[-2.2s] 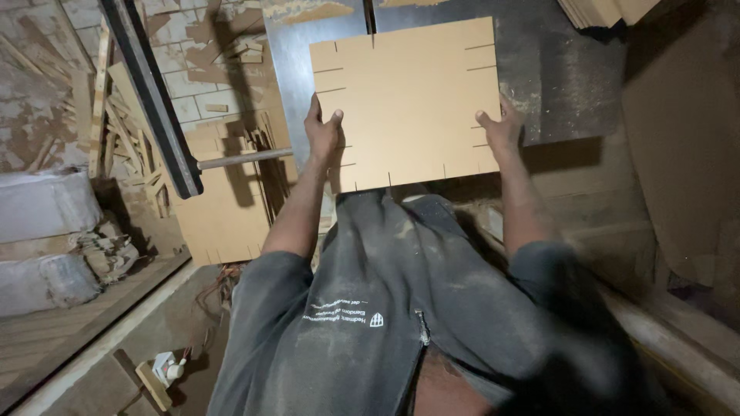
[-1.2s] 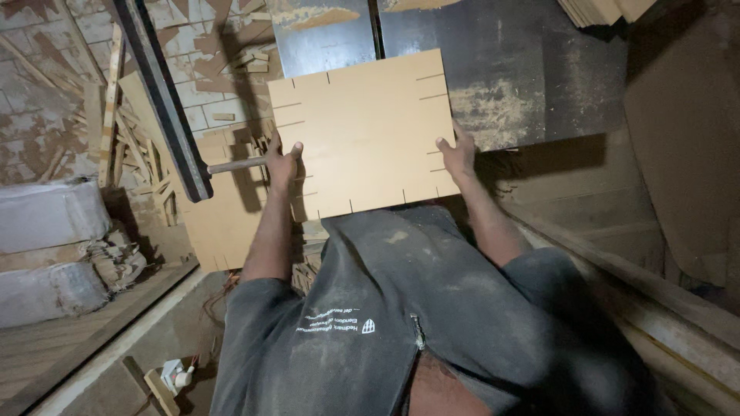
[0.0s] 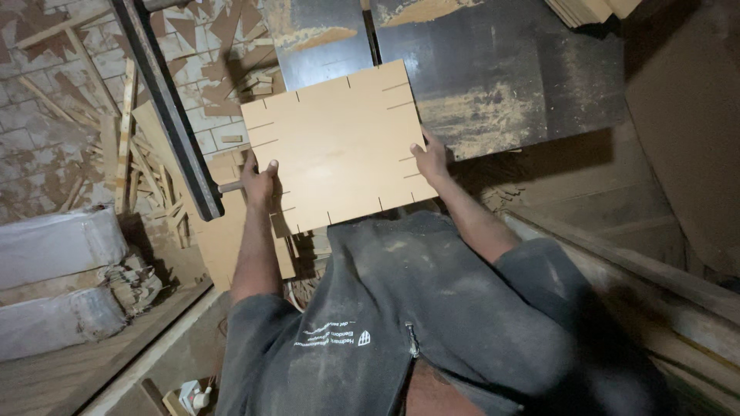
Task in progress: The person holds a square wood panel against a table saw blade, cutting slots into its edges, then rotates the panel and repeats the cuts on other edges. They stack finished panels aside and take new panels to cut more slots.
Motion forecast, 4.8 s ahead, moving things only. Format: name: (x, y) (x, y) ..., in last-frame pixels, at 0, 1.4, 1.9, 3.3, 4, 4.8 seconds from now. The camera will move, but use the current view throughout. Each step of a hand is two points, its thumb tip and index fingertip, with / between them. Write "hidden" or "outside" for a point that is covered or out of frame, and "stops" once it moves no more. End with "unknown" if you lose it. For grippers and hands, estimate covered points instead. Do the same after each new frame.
slotted tan wood panel: (339, 147) (248, 236) (223, 221) stops
tan wood panel: (624, 5) (624, 5) (624, 5) (583, 14) (432, 113) (358, 139)
left hand: (279, 154)/(254, 133) (197, 326)/(181, 334) (262, 258)/(254, 253) (411, 159)/(403, 150) (375, 104)/(379, 105) (284, 150)/(262, 124)
right hand: (407, 138)/(416, 113) (200, 241)/(181, 225) (332, 159)/(336, 154) (512, 95)/(512, 99) (448, 166)/(465, 158) (404, 116)/(421, 92)

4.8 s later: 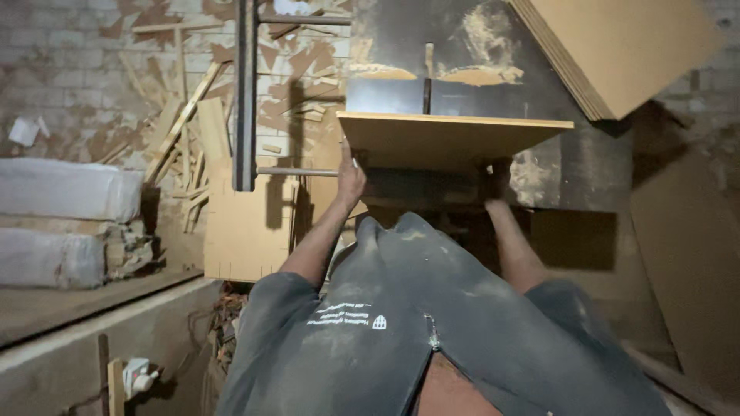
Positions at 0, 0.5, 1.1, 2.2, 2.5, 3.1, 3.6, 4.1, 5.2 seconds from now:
tan wood panel: (445, 139) (437, 125) (431, 135) (451, 167) (453, 164) (453, 158) (452, 149) (439, 184) (436, 181)
left hand: (355, 149)/(348, 119) (354, 145)/(344, 109) (375, 150)/(357, 123) (396, 221)/(385, 197) (400, 213)/(385, 190) (399, 204)/(386, 177) (400, 189)/(386, 163) (386, 233)/(372, 209) (380, 223)/(369, 198)
right hand: (472, 153)/(493, 137) (470, 155)/(490, 139) (487, 181)/(506, 158) (487, 231)/(505, 210) (490, 225)/(508, 204) (489, 215)/(504, 193) (487, 202)/(506, 179) (480, 242)/(497, 220) (471, 239)/(488, 217)

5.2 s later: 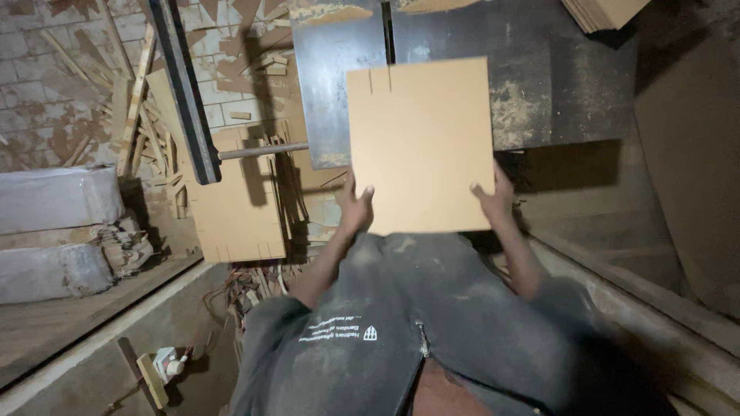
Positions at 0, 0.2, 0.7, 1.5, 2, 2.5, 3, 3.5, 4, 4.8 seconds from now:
tan wood panel: (422, 147) (394, 159) (373, 141) (369, 122) (354, 143) (352, 129) (350, 95) (347, 135) (362, 119) (358, 14)
left hand: (371, 185)/(355, 160) (347, 205)/(328, 184) (327, 184)/(313, 159) (321, 168)/(304, 143) (310, 186)/(293, 160) (306, 173)/(289, 147) (301, 142)/(283, 118) (305, 182)/(280, 155) (313, 191)/(298, 150) (289, 128)/(269, 104)
right hand: (470, 183)/(486, 156) (449, 193)/(462, 167) (428, 174)/(444, 147) (423, 156)/(441, 126) (411, 177)/(428, 151) (407, 164)/(423, 137) (404, 128)/(422, 97) (407, 157)/(431, 127) (318, 100)/(313, 90) (461, 61)/(461, 72)

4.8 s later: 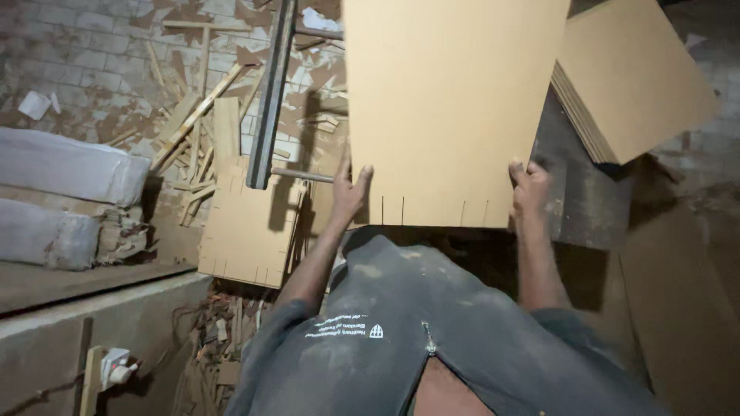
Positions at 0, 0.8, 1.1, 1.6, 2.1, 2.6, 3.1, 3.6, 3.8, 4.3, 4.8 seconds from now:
tan wood panel: (449, 104) (455, 233) (468, 221) (473, 202) (482, 176) (472, 214) (461, 199) (467, 173) (461, 199) (415, 204) (417, 182)
left hand: (368, 165)/(355, 144) (406, 245)/(397, 218) (423, 235)/(416, 211) (430, 216)/(423, 190) (440, 188)/(434, 162) (426, 230)/(419, 208) (417, 214)/(408, 189) (425, 185)/(415, 161) (417, 212)/(410, 190) (368, 221)/(360, 199) (374, 197)/(365, 173)
right hand: (513, 157)/(509, 166) (493, 264)/(508, 250) (509, 248)/(523, 234) (513, 229)/(529, 216) (521, 199)/(535, 185) (510, 243)/(523, 229) (501, 227)/(519, 212) (505, 196)/(521, 181) (498, 229)/(514, 212) (458, 235)/(472, 220) (460, 207)/(475, 192)

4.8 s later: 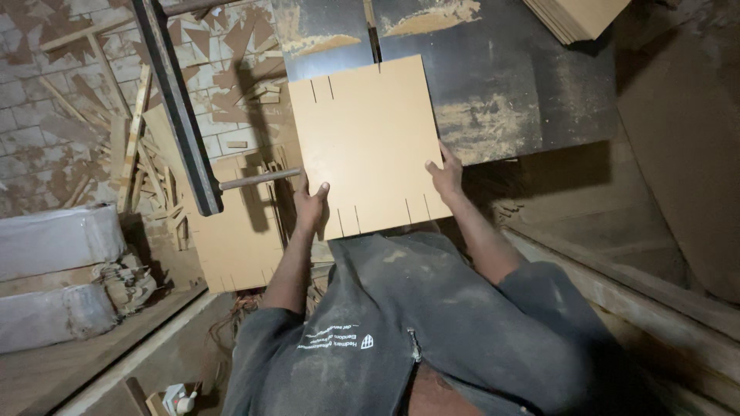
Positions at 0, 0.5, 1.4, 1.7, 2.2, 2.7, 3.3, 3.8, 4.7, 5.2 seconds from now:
tan wood panel: (369, 148) (366, 132) (353, 161) (347, 139) (352, 153) (353, 117) (367, 128) (376, 134) (416, 156) (440, 151)
left hand: (329, 182)/(310, 159) (326, 168)/(307, 144) (312, 200)/(293, 175) (307, 177)/(287, 154) (309, 191)/(292, 167) (352, 166)/(338, 149) (289, 135)/(261, 114) (292, 138)/(245, 116) (353, 181)/(334, 158) (379, 170)/(364, 147)
right hand: (423, 157)/(435, 133) (422, 142)/(434, 119) (409, 173)/(419, 149) (402, 149)/(414, 125) (408, 163)/(420, 138) (407, 133)/(383, 100) (472, 139)/(462, 105) (439, 130)/(441, 123) (487, 163)/(500, 142) (500, 157)/(514, 136)

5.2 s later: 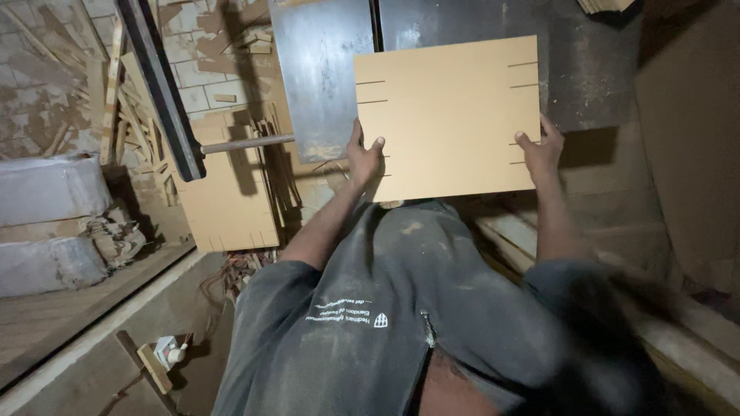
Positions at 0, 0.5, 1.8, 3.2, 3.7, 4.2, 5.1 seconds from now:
tan wood panel: (451, 120) (450, 103) (420, 92) (370, 87) (353, 129) (342, 107) (306, 72)
left hand: (383, 138)/(368, 111) (385, 119)/(366, 91) (356, 109)/(339, 81) (307, 106)/(288, 77) (288, 150)/(271, 128) (278, 125)/(252, 100) (281, 97)/(270, 42)
right hand: (515, 131)/(533, 108) (515, 111)/(533, 87) (491, 98)/(514, 73) (443, 93)/(460, 64) (429, 139)/(440, 113) (417, 112)/(431, 87) (343, 101)/(333, 46)

